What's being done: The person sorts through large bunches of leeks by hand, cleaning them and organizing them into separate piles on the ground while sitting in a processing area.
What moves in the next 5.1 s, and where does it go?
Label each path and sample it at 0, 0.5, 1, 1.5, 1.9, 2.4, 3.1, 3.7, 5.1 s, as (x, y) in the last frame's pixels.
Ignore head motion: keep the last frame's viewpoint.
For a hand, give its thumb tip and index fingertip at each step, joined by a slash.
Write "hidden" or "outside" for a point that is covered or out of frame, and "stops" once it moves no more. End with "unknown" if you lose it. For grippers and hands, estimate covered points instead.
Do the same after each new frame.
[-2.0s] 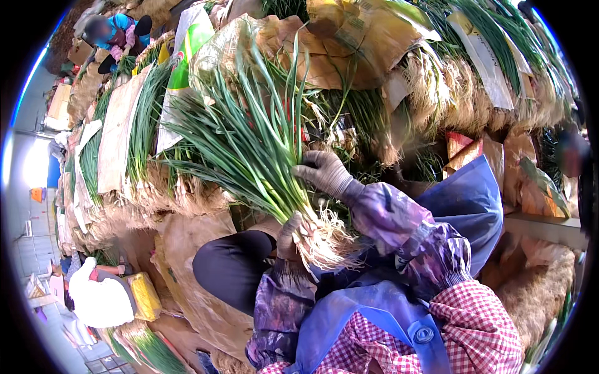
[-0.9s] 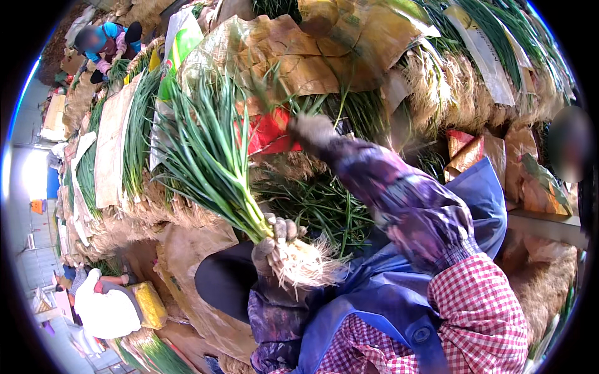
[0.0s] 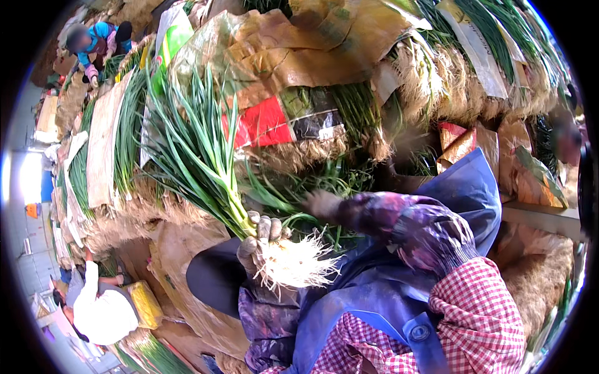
thick bunch of cleaned leeks: (223, 192) (232, 199) (232, 207) (229, 207) (207, 214) (187, 246) (194, 259) (196, 197) (234, 303)
left hand: (255, 242)/(255, 219) (255, 244)/(257, 220) (250, 250)/(254, 229) (251, 239)/(256, 219) (224, 269)/(227, 248) (219, 314)/(223, 294) (221, 322)/(224, 305) (178, 157)/(189, 145) (262, 295)/(264, 294)
right hand: (313, 211)/(305, 203) (296, 231)/(276, 212) (319, 233)/(299, 203) (289, 239)/(277, 217) (320, 230)/(317, 223) (257, 209)/(254, 197) (267, 195)/(270, 187) (334, 181)/(326, 192) (360, 197)/(363, 196)

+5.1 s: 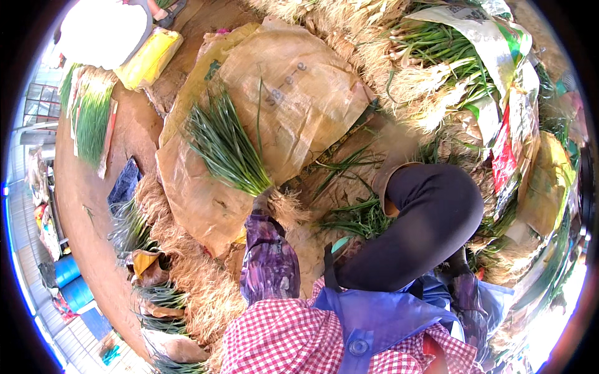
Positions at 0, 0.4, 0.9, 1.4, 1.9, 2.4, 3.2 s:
thick bunch of cleaned leeks: (239, 161) (237, 163) (272, 166) stops
large yellow-brown woven sack: (545, 182) (545, 182) (545, 182) (556, 198) (551, 285) (448, 324) (492, 331)
crumpled off-white sack: hidden hidden hidden hidden hidden (551, 250) (555, 229)
left hand: (268, 186)/(270, 188) (273, 159)/(274, 161) (387, 88)/(381, 85) (427, 82)/(418, 73) (525, 142)/(522, 125) (509, 178)/(512, 169) (507, 235)/(506, 226)
right hand: (441, 246)/(440, 246) (445, 243)/(445, 238) (522, 234)/(522, 232) (542, 214)/(537, 218) (515, 351)/(519, 344) (421, 335)/(419, 332) (530, 239)/(538, 233)

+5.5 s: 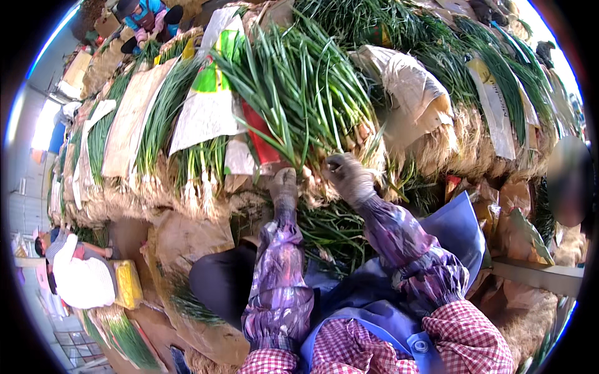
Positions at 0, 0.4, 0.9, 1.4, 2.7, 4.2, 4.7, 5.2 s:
loose bunch of green leeks: (292, 150) (294, 164) (292, 202) (249, 208) (277, 201) (296, 206) (283, 213) (231, 216)
left hand: (291, 169)/(290, 168) (311, 194)/(310, 187) (304, 239)/(312, 246) (272, 223)/(282, 232) (299, 223)/(302, 224) (320, 229)/(321, 226) (296, 230)/(306, 228) (263, 245)/(265, 213)
right hand: (331, 169)/(336, 157) (316, 186)/(320, 173) (299, 216)/(306, 212) (311, 189)/(321, 177) (316, 214)/(316, 206) (308, 206)/(318, 198) (327, 236)/(325, 218) (328, 199)/(336, 185)

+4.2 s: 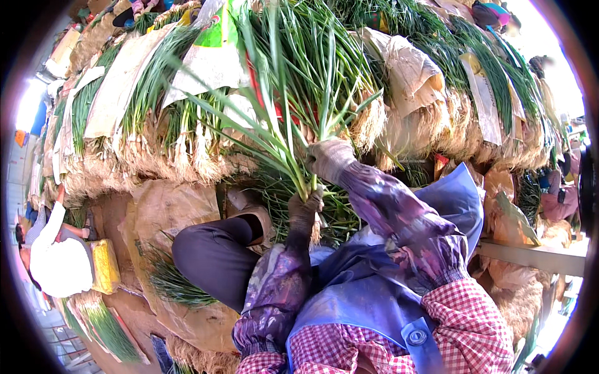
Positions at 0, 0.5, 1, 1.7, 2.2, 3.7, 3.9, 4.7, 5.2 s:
loose bunch of green leeks: (295, 164) (285, 167) (237, 157) (269, 174) (280, 165) (261, 168) (261, 167) (262, 165) (270, 168)
left hand: (320, 189)/(319, 187) (299, 185)/(308, 185) (273, 189)/(273, 158) (301, 195)/(297, 194) (316, 198)/(310, 193) (294, 183)/(297, 183) (293, 180)/(297, 179) (307, 180)/(301, 174) (307, 192)/(302, 189)
right hand: (310, 163)/(318, 157) (328, 195)/(325, 178) (328, 159)/(335, 147) (302, 167)/(309, 164) (298, 159)/(290, 153) (306, 185)/(307, 178) (318, 173)/(319, 166) (314, 186)/(315, 178) (291, 152)/(302, 146)

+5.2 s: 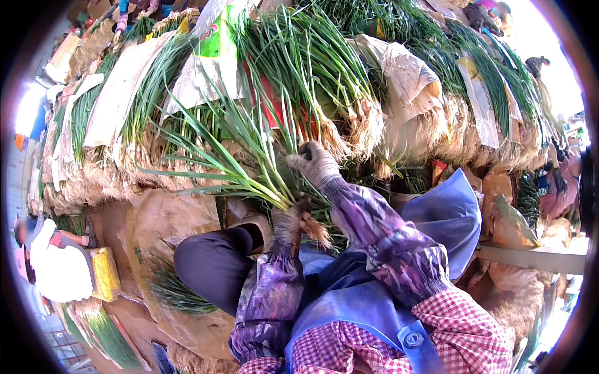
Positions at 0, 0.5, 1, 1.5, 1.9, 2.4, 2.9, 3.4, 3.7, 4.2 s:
loose bunch of green leeks: (267, 180) (261, 184) (250, 175) (251, 179) (255, 174) (263, 180) (246, 178) (253, 174) (253, 178) (255, 180)
left hand: (303, 203)/(298, 200) (300, 203)/(294, 195) (289, 188)/(286, 185) (277, 191)/(286, 193) (288, 197)/(289, 183) (302, 193)/(305, 197) (266, 202)/(280, 182) (289, 190)/(285, 188) (290, 191)/(286, 189) (287, 201)/(286, 194)
right hand: (287, 164)/(297, 158) (330, 179)/(332, 178) (295, 138)/(304, 132) (284, 158)/(284, 163) (315, 154)/(323, 146) (292, 166)/(293, 165) (319, 196)/(325, 197) (304, 172)/(311, 169) (299, 171)/(299, 166) (303, 183)/(310, 176)

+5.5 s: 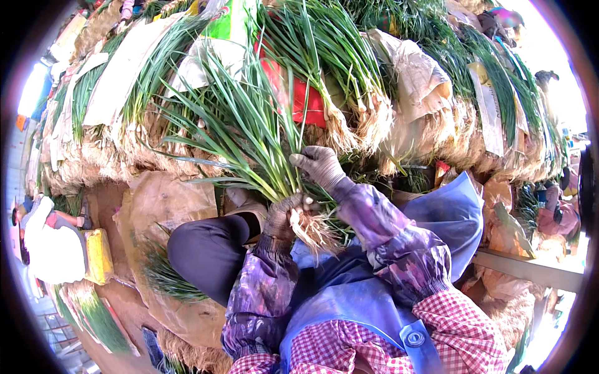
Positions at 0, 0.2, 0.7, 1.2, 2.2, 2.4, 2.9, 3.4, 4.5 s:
loose bunch of green leeks: (269, 170) (264, 170) (258, 155) (265, 162) (268, 161) (266, 163) (266, 159) (267, 154) (263, 161)
left hand: (295, 194)/(304, 200) (288, 195)/(298, 201) (296, 180)/(301, 176) (300, 188)/(300, 181) (298, 189)/(304, 193) (295, 195)/(306, 203) (297, 196)/(300, 184) (296, 185)/(304, 180) (288, 200)/(297, 186)
right hand: (296, 154)/(298, 158) (327, 164)/(332, 161) (329, 126)/(339, 121) (336, 166)/(335, 160) (298, 151)/(296, 150) (311, 155)/(299, 157) (330, 139)/(324, 148) (317, 116)/(325, 112) (330, 178)/(333, 176)

